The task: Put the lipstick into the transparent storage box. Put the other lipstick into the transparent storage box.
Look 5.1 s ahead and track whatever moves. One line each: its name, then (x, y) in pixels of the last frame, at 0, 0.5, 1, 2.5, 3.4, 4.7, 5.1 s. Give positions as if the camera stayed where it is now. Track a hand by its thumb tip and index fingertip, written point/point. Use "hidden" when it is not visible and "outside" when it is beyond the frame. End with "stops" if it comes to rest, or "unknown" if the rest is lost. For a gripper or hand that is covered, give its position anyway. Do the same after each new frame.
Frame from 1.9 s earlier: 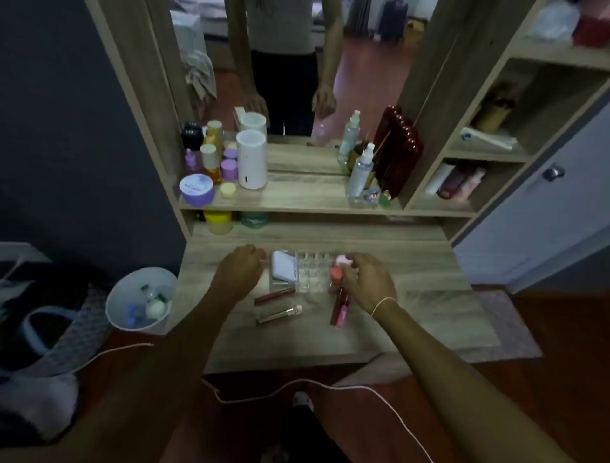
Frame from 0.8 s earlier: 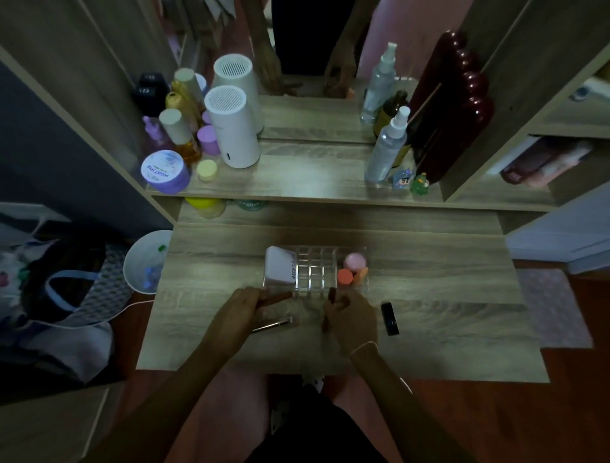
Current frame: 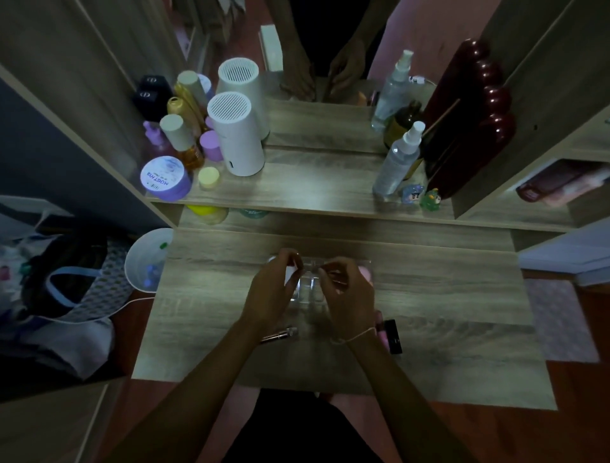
gold and silver lipstick tube: (278, 335) (278, 335) (278, 335) (281, 334) (298, 287) (305, 273) (304, 272)
pink lipstick tube: (381, 329) (381, 329) (381, 329) (378, 324) (346, 297) (339, 260) (339, 262)
left hand: (302, 269)/(301, 264) (303, 266)/(306, 257) (299, 270)/(302, 262) (277, 347)/(270, 336) (302, 289)/(301, 284) (306, 278)/(301, 271) (305, 281)/(300, 268)
right hand: (323, 274)/(327, 266) (319, 269)/(319, 260) (322, 271)/(325, 261) (373, 342)/(382, 337) (329, 305)/(340, 289) (335, 270)/(335, 258) (334, 270)/(336, 258)

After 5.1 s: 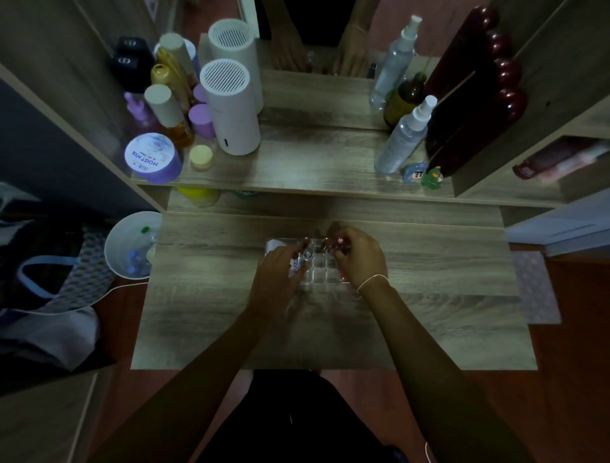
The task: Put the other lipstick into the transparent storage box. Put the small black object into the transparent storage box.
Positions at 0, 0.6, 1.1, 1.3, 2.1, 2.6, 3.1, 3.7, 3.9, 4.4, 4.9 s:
small black rectangular lipstick: (394, 311) (394, 311) (393, 313) (390, 315) (329, 263) (326, 262) (320, 262) stops
left hand: (308, 264)/(301, 251) (334, 324)/(339, 298) (333, 325)/(328, 291) (331, 325)/(324, 290) (303, 326)/(295, 291) (304, 326)/(298, 291) (301, 326)/(294, 291) (303, 327)/(294, 290) (302, 328)/(294, 291) (306, 308)/(300, 272) (313, 277)/(302, 242)
right hand: (335, 251)/(337, 240) (399, 300)/(407, 294) (382, 316)/(391, 303) (378, 314)/(385, 310) (324, 272)/(329, 263) (332, 270)/(329, 258) (328, 269)/(323, 256) (316, 260)/(325, 259) (319, 265)/(327, 263) (340, 290)/(343, 277) (322, 271)/(339, 234)

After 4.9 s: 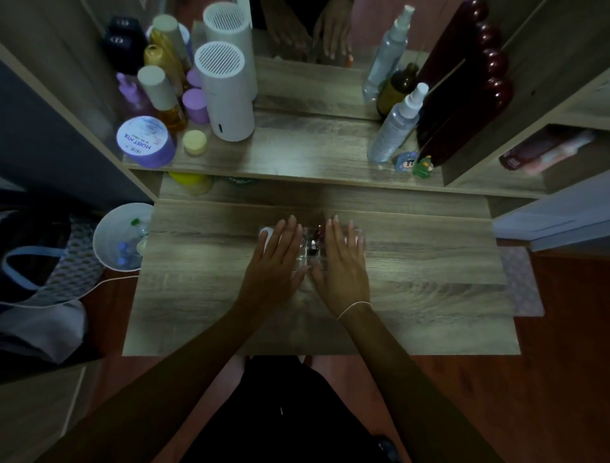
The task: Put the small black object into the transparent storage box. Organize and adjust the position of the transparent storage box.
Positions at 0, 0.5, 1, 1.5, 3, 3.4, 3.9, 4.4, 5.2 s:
transparent storage box: (313, 252) (314, 251) (313, 250) (311, 250) (337, 252) (366, 253) (412, 250) (427, 243) (430, 234)
left hand: (307, 263)/(295, 229) (303, 262)/(296, 226) (297, 269)/(282, 234) (275, 286)/(247, 257) (301, 303)/(285, 269) (328, 303)/(315, 266) (376, 297)/(365, 259) (402, 290)/(388, 252) (415, 275)/(393, 242)
right hand: (315, 258)/(332, 221) (320, 255)/(334, 223) (344, 271)/(368, 241) (339, 285)/(369, 260) (363, 293)/(389, 272) (392, 295)/(420, 274) (439, 291)/(464, 272) (461, 278)/(484, 259) (464, 268)/(484, 248)

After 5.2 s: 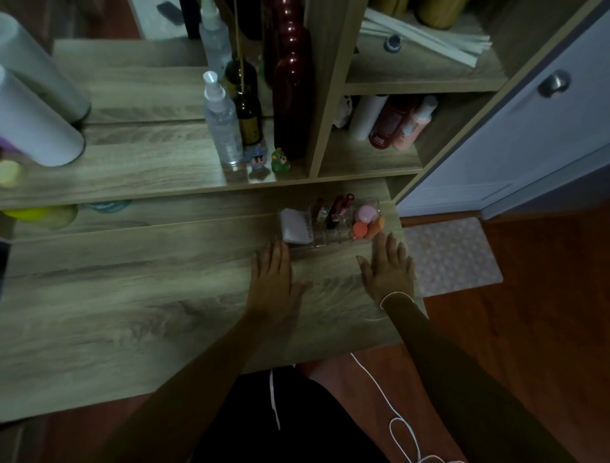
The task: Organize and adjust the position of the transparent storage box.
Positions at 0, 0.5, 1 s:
left hand: (307, 275)/(283, 242) (300, 299)/(285, 264) (287, 309)/(290, 274)
right hand: (362, 257)/(381, 232) (357, 274)/(382, 252) (331, 321)/(366, 311)

